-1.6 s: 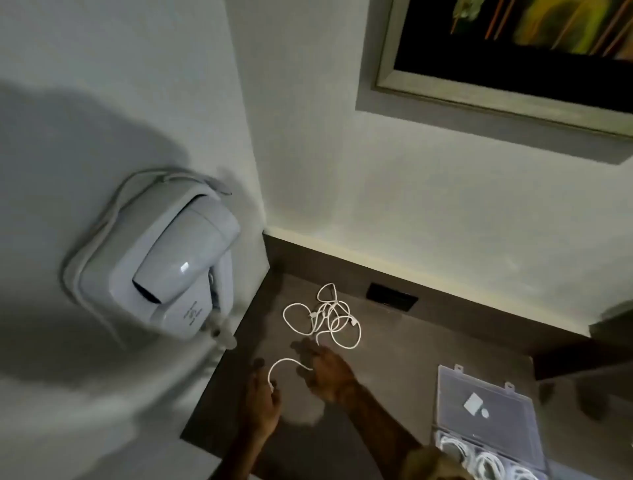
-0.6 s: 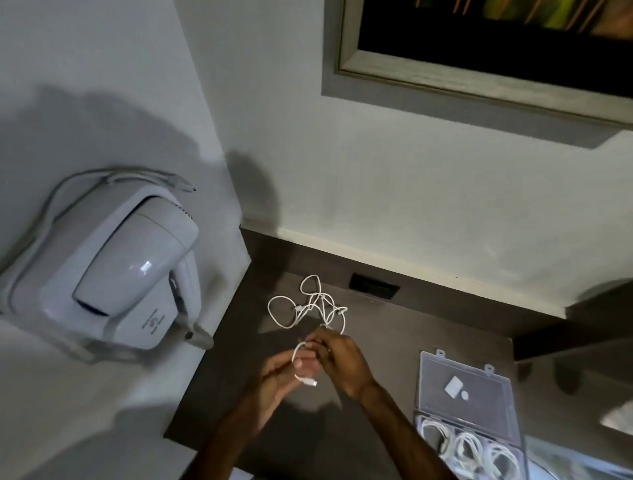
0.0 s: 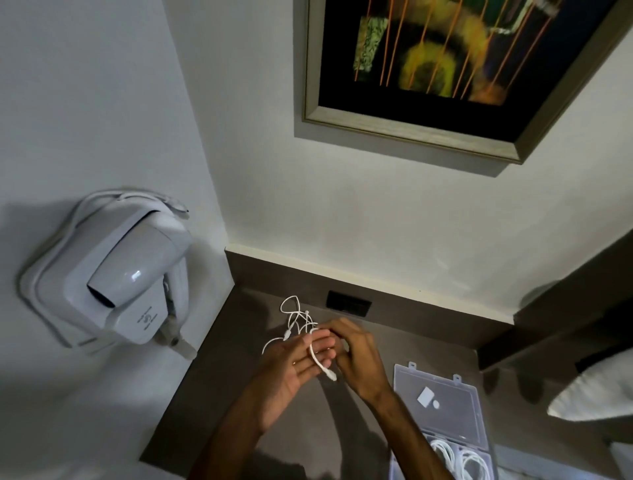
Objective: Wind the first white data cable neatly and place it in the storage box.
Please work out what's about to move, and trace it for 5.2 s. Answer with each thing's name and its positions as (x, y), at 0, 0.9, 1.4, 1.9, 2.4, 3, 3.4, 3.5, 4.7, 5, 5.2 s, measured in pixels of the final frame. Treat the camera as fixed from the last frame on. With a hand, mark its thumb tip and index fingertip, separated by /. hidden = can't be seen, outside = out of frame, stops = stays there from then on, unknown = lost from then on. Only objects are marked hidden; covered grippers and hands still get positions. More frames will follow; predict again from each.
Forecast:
white data cable: (315, 351) (336, 328) (318, 317) (310, 303) (340, 340) (338, 335) (322, 306) (316, 301) (313, 310) (347, 343) (343, 331)
left hand: (313, 337)/(328, 332) (326, 328)/(339, 309) (297, 295)/(330, 292) (314, 284)/(324, 278) (306, 316)/(357, 329) (324, 317)/(347, 334) (271, 275)/(334, 283) (275, 277)/(328, 281) unknown
right hand: (325, 334)/(317, 331) (341, 323)/(338, 321) (320, 339)/(312, 356) (312, 367)/(314, 362) (359, 296)/(353, 297) (367, 300)/(361, 301) (327, 349)/(317, 341) (315, 370)/(307, 360) (329, 367)/(327, 353) (360, 299)/(354, 296) (348, 306)/(338, 301)

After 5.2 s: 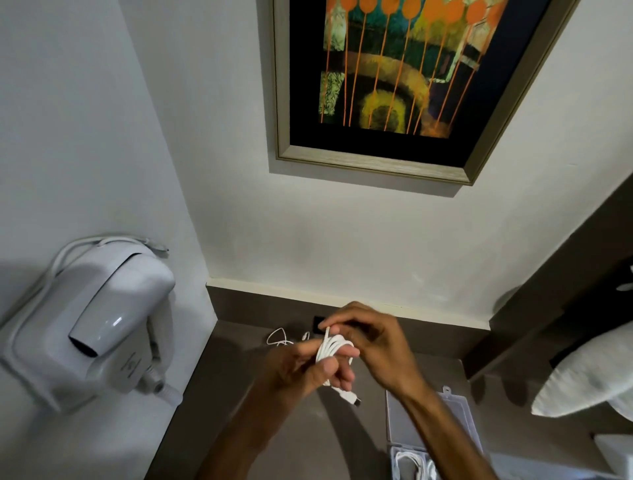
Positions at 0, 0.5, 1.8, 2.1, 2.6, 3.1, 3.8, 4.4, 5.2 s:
white data cable: (332, 354) (329, 358) (365, 375) (391, 385) (415, 410) (423, 441) outside outside outside
left hand: (334, 356)/(346, 349) (321, 345)/(340, 349) (357, 370)/(364, 365) (382, 383)/(380, 384) (407, 408)/(406, 407) (414, 437)/(419, 431) outside outside outside/(404, 479)
right hand: (335, 329)/(324, 325) (345, 341)/(321, 343) (377, 369)/(373, 365) (401, 380)/(401, 379) (421, 406)/(424, 405) (429, 433)/(423, 427) outside outside outside

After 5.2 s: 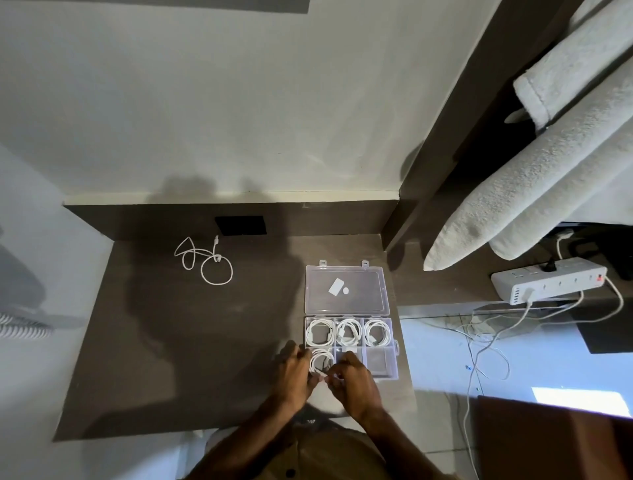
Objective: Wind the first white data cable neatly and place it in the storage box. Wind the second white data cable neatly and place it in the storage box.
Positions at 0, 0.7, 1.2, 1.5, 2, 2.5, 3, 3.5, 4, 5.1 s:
white data cable: (321, 362) (322, 361) (305, 360) (305, 360) (305, 360) (305, 360) hidden hidden hidden hidden
white data cable: (206, 259) (206, 259) (206, 259) (208, 258) (194, 281) (210, 241) (194, 293) (191, 282) (203, 271) (193, 242)
left hand: (322, 371)/(314, 346) (311, 373)/(309, 345) (254, 341)/(256, 336) (183, 317)/(190, 314) (165, 280)/(159, 251) (141, 259)/(150, 258) (106, 257)/(141, 241) (112, 252)/(148, 235) (102, 243)/(135, 234) (109, 235)/(99, 210)
right hand: (329, 377)/(329, 372) (329, 376)/(331, 373) (292, 331)/(289, 324) (202, 279)/(209, 278) (173, 270)/(167, 277) (158, 236)/(158, 239) (145, 232)/(115, 227) (137, 238)/(112, 227) (150, 223)/(107, 222) (104, 230)/(102, 237)

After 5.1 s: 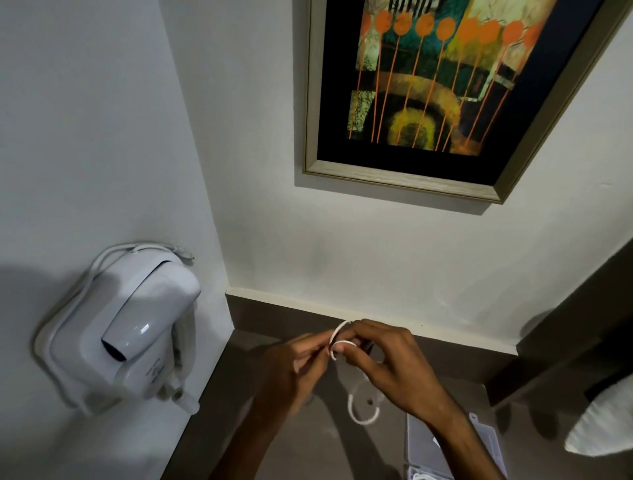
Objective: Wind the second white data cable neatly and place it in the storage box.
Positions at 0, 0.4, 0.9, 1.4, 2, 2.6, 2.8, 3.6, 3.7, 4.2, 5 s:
white data cable: (344, 356) (340, 356) (322, 341) (341, 368) (333, 369) (295, 321) (306, 335) (310, 333) (313, 337) (316, 373) (322, 353)
left hand: (332, 345)/(346, 329) (336, 344)/(348, 340) (320, 343)/(321, 312) (318, 351)/(333, 330) (321, 358)/(329, 360) (289, 316)/(297, 298) (299, 352)/(305, 328) (284, 333)/(292, 325) (289, 339)/(298, 333) (308, 355)/(324, 360) (312, 346)/(324, 325)
right hand: (338, 343)/(335, 348) (343, 333)/(345, 334) (322, 378)/(312, 377) (347, 376)/(346, 383) (348, 346)/(333, 341) (324, 405)/(304, 392) (325, 398)/(316, 394) (340, 395)/(343, 396) (357, 371)/(357, 367) (332, 358)/(320, 357) (341, 360)/(343, 361)

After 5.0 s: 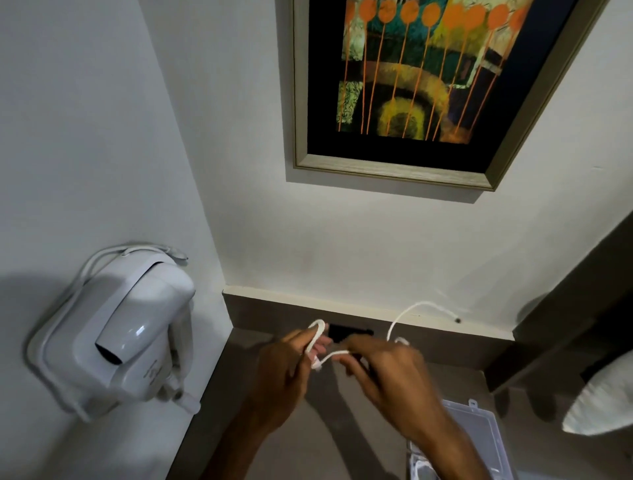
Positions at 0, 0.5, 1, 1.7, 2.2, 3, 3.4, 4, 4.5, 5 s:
white data cable: (319, 346) (329, 328) (311, 336) (298, 314) (309, 315) (326, 341) (325, 344) (330, 351) (332, 360) (333, 357)
left hand: (309, 340)/(321, 318) (318, 336)/(338, 307) (312, 342)/(315, 333) (288, 304)/(313, 297) (307, 321)/(319, 306) (325, 329)/(342, 336) (318, 327)/(334, 338) (326, 338)/(346, 343) (336, 346)/(337, 344) (332, 344)/(326, 328)
right hand: (339, 352)/(341, 353) (321, 353)/(313, 366) (328, 357)/(323, 352) (298, 387)/(296, 390) (285, 418)/(298, 408) (333, 329)/(322, 324) (340, 333)/(329, 327) (334, 337)/(329, 327) (339, 348)/(334, 339) (340, 350)/(341, 338)

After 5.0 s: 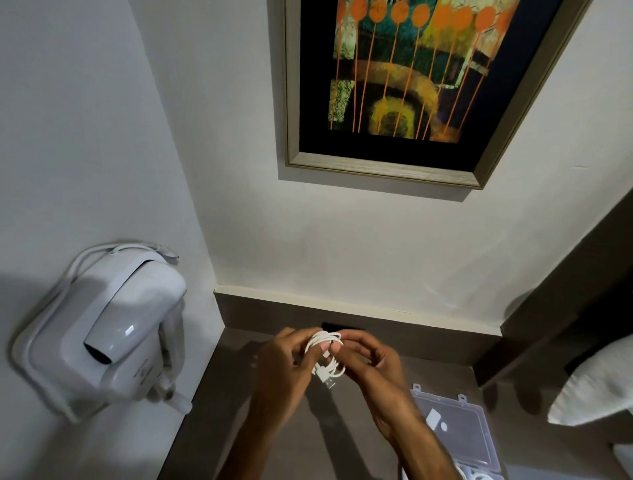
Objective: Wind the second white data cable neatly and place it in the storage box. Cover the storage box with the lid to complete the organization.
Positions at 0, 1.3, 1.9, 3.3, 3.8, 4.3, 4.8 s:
white data cable: (325, 354) (403, 447) outside outside stops
left hand: (324, 341)/(319, 325) (406, 440)/(414, 421) outside outside outside outside (413, 439)/(409, 431)
right hand: (333, 347)/(334, 335) (411, 454)/(415, 438) outside outside outside outside (496, 442)/(495, 437)

